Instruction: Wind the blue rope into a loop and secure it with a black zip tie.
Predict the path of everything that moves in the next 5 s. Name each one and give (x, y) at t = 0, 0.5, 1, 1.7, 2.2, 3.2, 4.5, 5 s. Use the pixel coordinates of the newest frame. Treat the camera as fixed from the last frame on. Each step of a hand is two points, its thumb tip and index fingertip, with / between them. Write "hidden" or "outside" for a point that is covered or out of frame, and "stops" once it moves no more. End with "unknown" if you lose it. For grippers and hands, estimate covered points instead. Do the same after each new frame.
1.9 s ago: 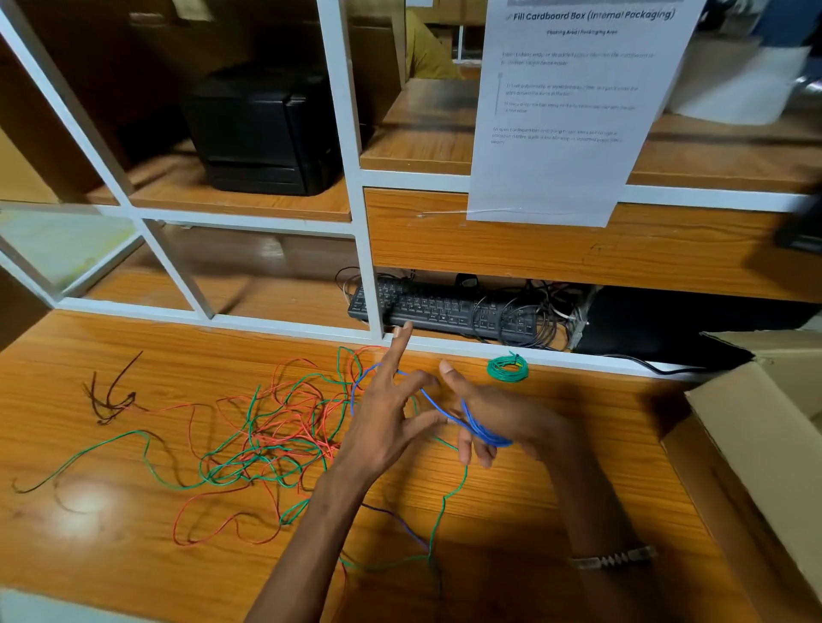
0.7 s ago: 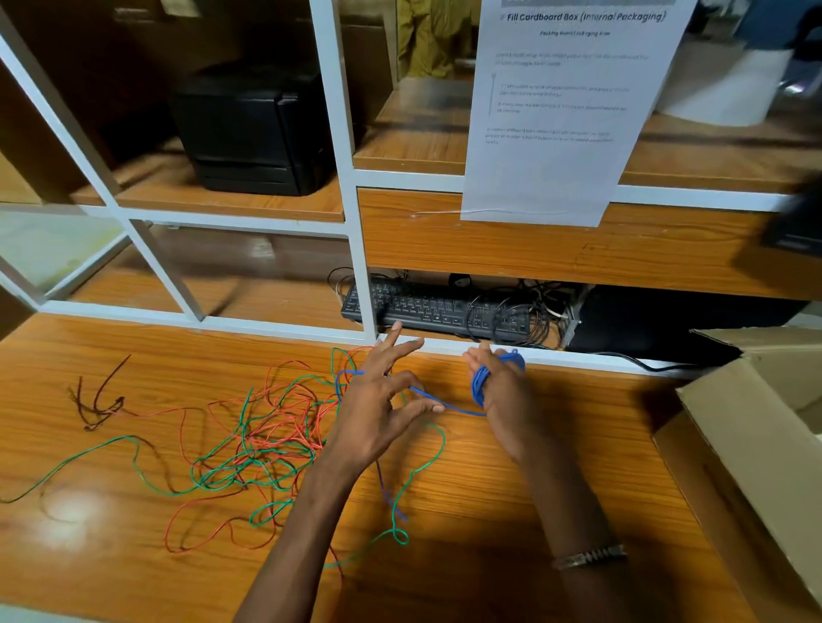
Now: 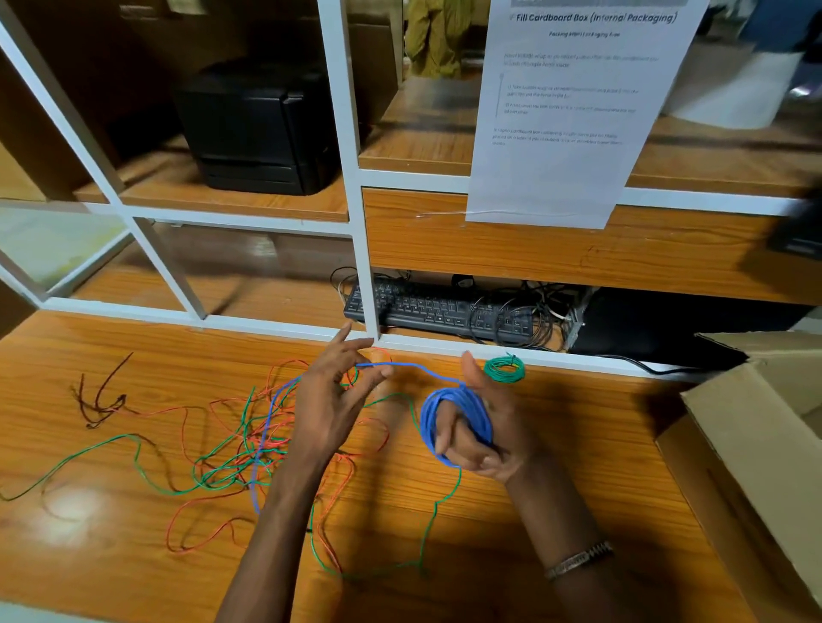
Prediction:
blue rope: (457, 417) (499, 370) (429, 447) (502, 373) (447, 429) (376, 423) (313, 499) (309, 513)
left hand: (388, 367)/(376, 375) (424, 384)/(409, 399) (420, 377)/(390, 397) (459, 418)/(442, 432) (456, 426)/(442, 393) (355, 402)/(373, 408) (305, 492)/(316, 469) (295, 479)/(319, 483)
right hand: (451, 359)/(419, 447) (522, 333)/(490, 330) (410, 383)/(384, 483) (522, 333)/(484, 336) (440, 361)/(415, 427) (387, 414)/(387, 396) (315, 469)/(312, 429) (313, 473)/(306, 441)

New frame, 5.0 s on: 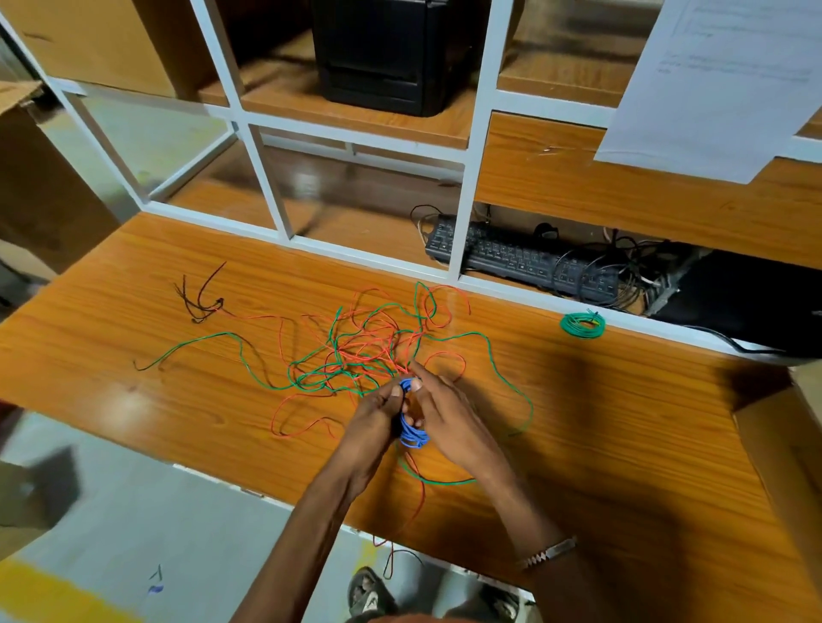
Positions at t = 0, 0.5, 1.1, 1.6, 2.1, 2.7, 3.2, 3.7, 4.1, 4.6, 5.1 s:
blue rope: (411, 417) (318, 393) (184, 354) (169, 368) (176, 361) (268, 286) (366, 275) (374, 309) (363, 294) (358, 283) (379, 290)
black zip tie: (207, 281) (207, 281) (207, 281) (206, 301) (225, 262) (312, 257) (378, 309) (363, 287) (350, 267) (358, 253) (389, 259)
left hand: (401, 387)/(423, 394) (304, 374)/(323, 363) (156, 349)/(174, 339) (141, 362)/(156, 347) (151, 355)/(166, 342) (246, 277)/(255, 265) (351, 265)/(357, 251) (360, 302)/(364, 290) (347, 289)/(349, 274) (351, 279)/(355, 259) (359, 278)/(370, 258)
right hand: (416, 384)/(408, 356) (313, 362)/(311, 358) (220, 304)/(223, 312) (195, 290)/(206, 287) (220, 271)/(226, 272) (323, 283)/(315, 284) (382, 294)/(378, 304) (379, 308)/(372, 320) (364, 295)/(358, 301) (380, 269)/(366, 264) (405, 247)/(397, 250)

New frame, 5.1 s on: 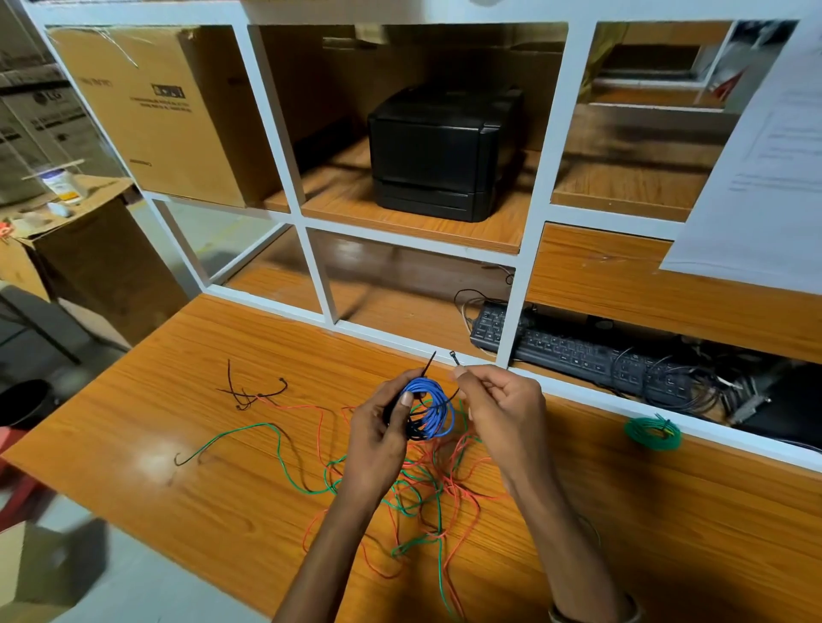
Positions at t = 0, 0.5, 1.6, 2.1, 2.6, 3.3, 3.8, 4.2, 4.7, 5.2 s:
blue rope: (428, 409) (439, 413) (447, 415) (462, 426) (486, 462) (479, 456) (457, 440) (474, 437) (517, 459) (574, 469)
black zip tie: (438, 372) (448, 368) (457, 378) (463, 386) (503, 387) (497, 377) (443, 353) (492, 358) (550, 377) (580, 412)
left hand: (407, 394)/(419, 373) (419, 396)/(433, 375) (428, 399)/(444, 379) (443, 407)/(458, 378) (468, 430)/(491, 419) (463, 429)/(476, 408) (437, 415)/(448, 394) (464, 416)/(473, 398) (506, 434)/(521, 418) (570, 455)/(574, 440)
right hand: (458, 370)/(450, 373) (459, 382)/(450, 392) (458, 397)/(454, 411) (471, 366)/(470, 364) (526, 342)/(523, 339) (521, 320)/(519, 320) (449, 392)/(447, 385) (475, 389)/(472, 392) (533, 400)/(531, 404) (602, 479)/(607, 473)

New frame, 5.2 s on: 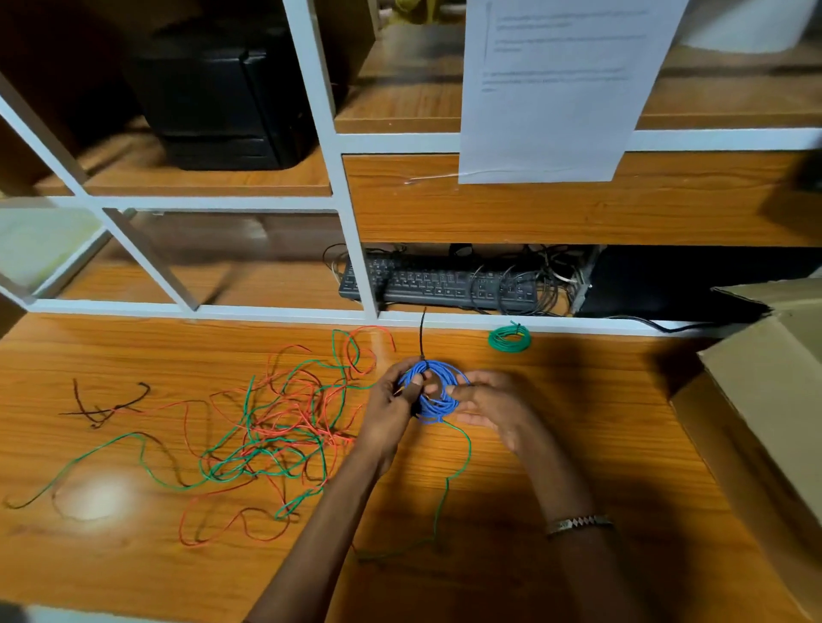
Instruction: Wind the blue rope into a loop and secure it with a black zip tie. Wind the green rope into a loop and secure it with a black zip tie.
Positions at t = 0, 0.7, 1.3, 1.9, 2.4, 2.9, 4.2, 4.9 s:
blue rope: (432, 389) (443, 363) stops
long green rope: (259, 450) (259, 450) (305, 435) (274, 397) (287, 401) (289, 409) (286, 404) (322, 382)
black zip tie: (421, 337) (449, 314) stops
left hand: (419, 378)/(422, 363) (419, 467)/(417, 472) (387, 422)/(388, 426) (140, 367)/(145, 379) (195, 405)/(213, 418) (312, 389)/(322, 403) (351, 414)/(354, 428) (314, 372)/(316, 399)
right hand: (446, 391)/(450, 385) (464, 375)/(474, 360) (435, 400)/(435, 394) (376, 361)/(373, 360) (367, 395)/(362, 396) (349, 372)/(339, 375) (394, 330)/(381, 323) (363, 364)/(387, 378)

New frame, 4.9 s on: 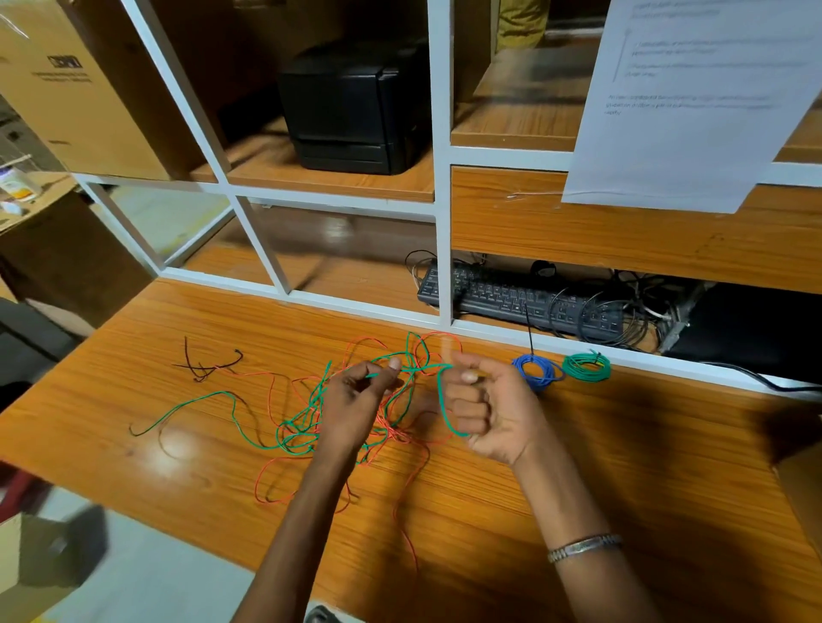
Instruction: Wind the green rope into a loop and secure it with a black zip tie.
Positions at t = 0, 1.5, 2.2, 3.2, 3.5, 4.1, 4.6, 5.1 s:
long green rope: (385, 379) (408, 354) (444, 399) (427, 362) (459, 392) (440, 383) (479, 389) (445, 382)
left hand: (397, 362)/(397, 387) (386, 350)/(398, 337) (465, 399)/(468, 405) (388, 359)/(388, 393) (452, 395)/(452, 401) (372, 339)/(372, 361) (452, 408)/(453, 424) (423, 335)/(407, 343)
right hand: (446, 361)/(468, 378) (487, 324)/(468, 332) (539, 305)/(546, 298) (536, 302)/(528, 305) (529, 324)/(511, 316) (464, 360)/(453, 420) (547, 321)/(534, 319) (444, 358)/(416, 401)

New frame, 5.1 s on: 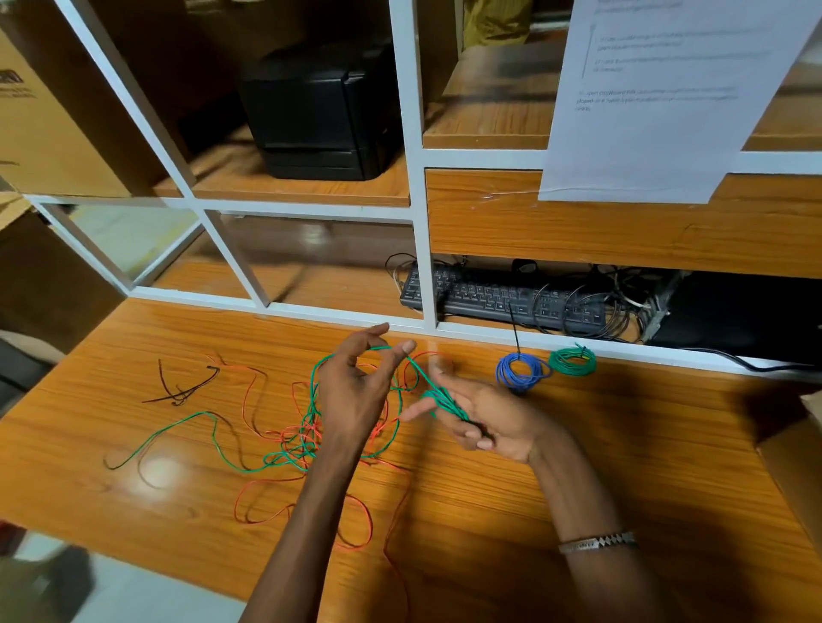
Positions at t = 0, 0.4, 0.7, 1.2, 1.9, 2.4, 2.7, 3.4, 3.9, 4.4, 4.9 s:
long green rope: (434, 392) (484, 328) (497, 347) (443, 397) (465, 398) (469, 381) (511, 333) (438, 406) (521, 343) (501, 366) (494, 375)
left hand: (408, 345)/(392, 355) (401, 349)/(389, 395) (455, 386)/(450, 406) (412, 360)/(385, 378) (440, 393)/(442, 392) (365, 358)/(384, 360) (390, 373)/(382, 389) (405, 372)/(392, 357) (401, 371)/(401, 403) (402, 357)/(409, 382) (372, 349)/(387, 360)
right hand: (431, 368)/(406, 415) (517, 300)/(486, 285) (509, 301)/(486, 306) (442, 345)/(407, 418) (453, 345)/(441, 391) (463, 342)/(451, 405) (540, 296)/(504, 284) (420, 359)/(415, 439) (541, 311)/(513, 299) (479, 369)/(467, 378) (497, 337)/(496, 385)

